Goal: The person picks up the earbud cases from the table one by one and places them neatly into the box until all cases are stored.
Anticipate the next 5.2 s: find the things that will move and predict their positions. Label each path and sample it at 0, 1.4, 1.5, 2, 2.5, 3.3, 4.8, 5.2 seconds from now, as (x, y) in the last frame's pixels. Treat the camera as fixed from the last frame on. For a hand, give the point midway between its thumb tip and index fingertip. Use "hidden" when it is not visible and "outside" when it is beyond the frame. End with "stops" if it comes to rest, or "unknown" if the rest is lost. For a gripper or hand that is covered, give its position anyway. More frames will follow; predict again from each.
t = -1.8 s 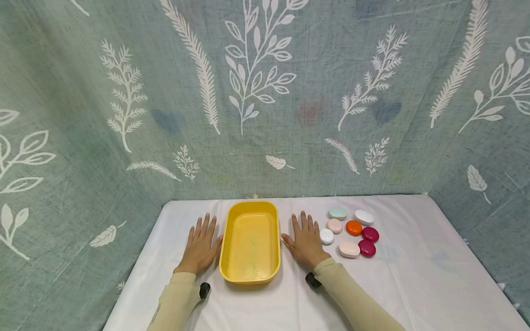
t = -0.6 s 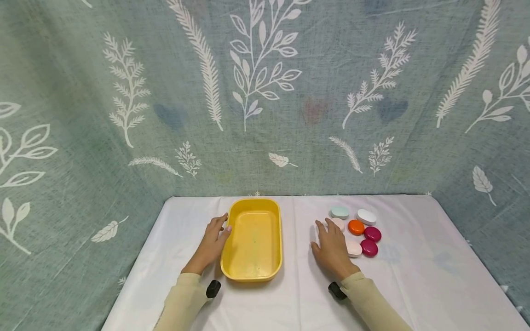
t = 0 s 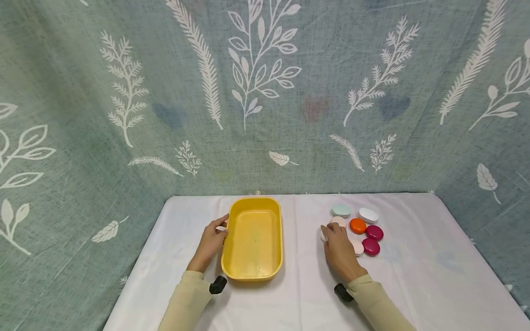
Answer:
small round white earbud case: (325, 234) (317, 233) (315, 231) (304, 221) (290, 215) (269, 212) (250, 214) (245, 216)
right hand: (318, 236) (308, 235) (306, 233) (294, 223) (280, 216) (260, 213) (241, 215) (243, 216)

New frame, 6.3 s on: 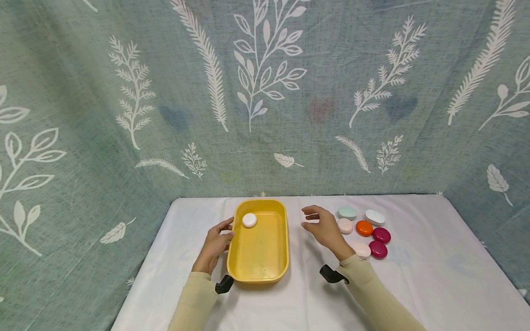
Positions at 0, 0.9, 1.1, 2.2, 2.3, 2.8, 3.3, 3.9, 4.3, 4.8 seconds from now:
oblong pale pink earbud case: (359, 249) (359, 249) (356, 250) (349, 247) (346, 244) (326, 235) (305, 224) (282, 217) (276, 214) (271, 213)
right hand: (297, 218) (348, 239) (349, 241) (341, 248) (338, 246) (319, 236) (297, 225) (274, 217) (268, 214) (263, 213)

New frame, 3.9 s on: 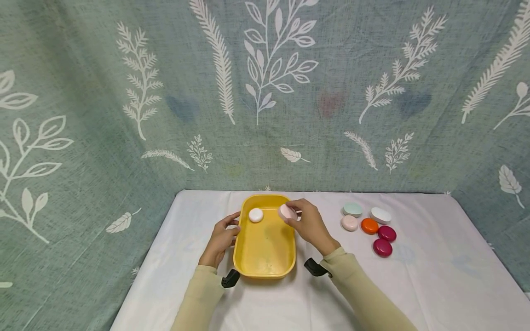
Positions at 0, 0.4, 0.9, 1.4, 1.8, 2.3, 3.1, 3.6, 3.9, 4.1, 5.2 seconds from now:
oblong pale pink earbud case: (288, 212) (282, 210) (277, 208) (273, 209) stops
right hand: (280, 213) (273, 210) (268, 208) (265, 209) (263, 211) (264, 209) (307, 211) (338, 217) (345, 220) (347, 223) (337, 231)

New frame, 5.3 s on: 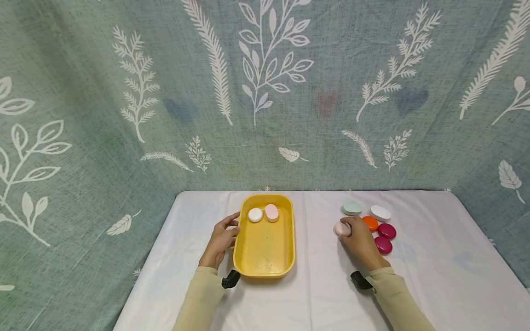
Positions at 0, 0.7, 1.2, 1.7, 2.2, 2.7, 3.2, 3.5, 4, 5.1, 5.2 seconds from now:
round pale pink earbud case: (343, 229) (326, 224) (305, 218) (286, 214) (270, 215) (260, 219) (257, 223) (256, 225) (256, 230) stops
right hand: (335, 230) (319, 224) (298, 220) (277, 217) (260, 217) (252, 221) (248, 226) (247, 228) (256, 223) (328, 236) (337, 239)

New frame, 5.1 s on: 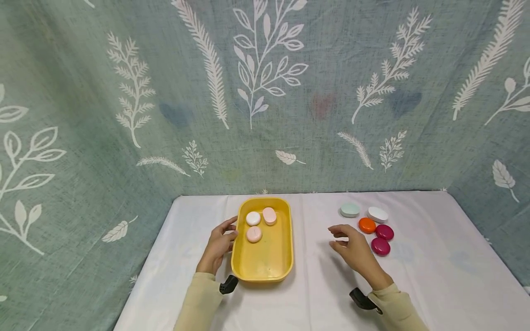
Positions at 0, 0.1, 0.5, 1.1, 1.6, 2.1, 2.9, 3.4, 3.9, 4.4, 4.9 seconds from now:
round magenta earbud case: (380, 246) (380, 246) (380, 246) (380, 246) (381, 246) (380, 246) (369, 249) (347, 239) (323, 232) (305, 225) (290, 219)
right hand: (325, 238) (335, 241) (365, 246) (377, 247) (379, 250) (375, 250) (360, 251) (338, 241) (315, 235) (296, 228) (280, 222)

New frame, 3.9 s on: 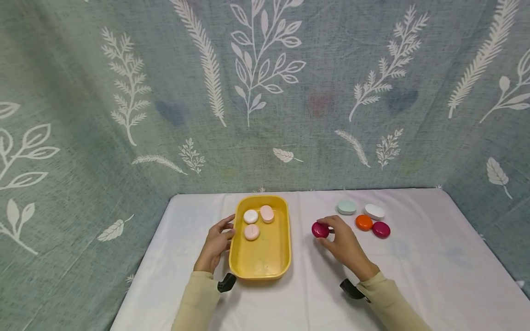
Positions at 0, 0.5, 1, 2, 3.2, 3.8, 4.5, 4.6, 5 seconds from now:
round magenta earbud case: (320, 230) (303, 223) (288, 217) (269, 222) (270, 230) (276, 234) stops
right hand: (312, 233) (294, 226) (278, 220) (260, 225) (259, 225) (293, 215) (340, 223) (345, 224) (357, 224)

